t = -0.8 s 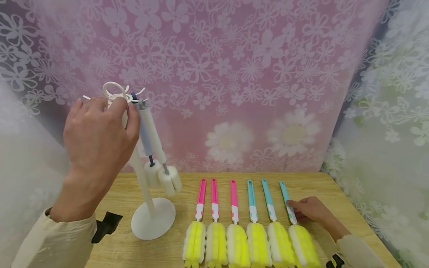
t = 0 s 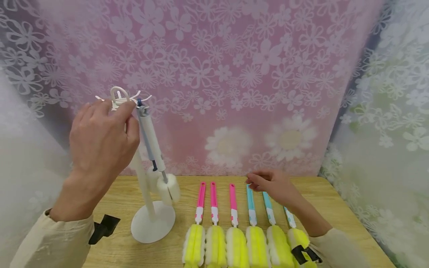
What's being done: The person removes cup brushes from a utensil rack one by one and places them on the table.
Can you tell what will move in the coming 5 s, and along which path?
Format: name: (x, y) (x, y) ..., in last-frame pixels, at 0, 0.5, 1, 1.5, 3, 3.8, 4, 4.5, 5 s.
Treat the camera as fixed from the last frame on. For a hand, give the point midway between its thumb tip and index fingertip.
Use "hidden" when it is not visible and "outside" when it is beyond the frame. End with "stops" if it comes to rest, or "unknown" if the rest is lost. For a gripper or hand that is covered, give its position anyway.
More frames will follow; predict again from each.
white sponge brush with white handle: (158, 156) (158, 156) (150, 154) (168, 151) (324, 202) (310, 220) stops
right hand: (251, 176) (171, 160) (159, 158) (174, 154) (326, 190) (311, 211) (309, 213) (314, 204) (271, 178)

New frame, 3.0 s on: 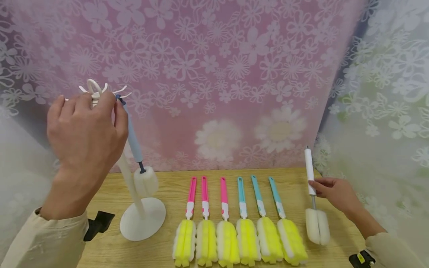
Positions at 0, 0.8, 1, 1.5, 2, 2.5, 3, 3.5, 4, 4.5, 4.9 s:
white sponge brush with white handle: (312, 194) (299, 211) stops
white sponge brush with light blue handle: (135, 147) (135, 147) (135, 147) (135, 147) (135, 147) (135, 147) (128, 151) (142, 147) (226, 127) (318, 147) (328, 192)
right hand: (314, 181) (300, 202) (298, 204) (303, 195) (260, 172) (173, 159) (133, 150) (149, 147) (231, 129) (322, 143) (330, 180)

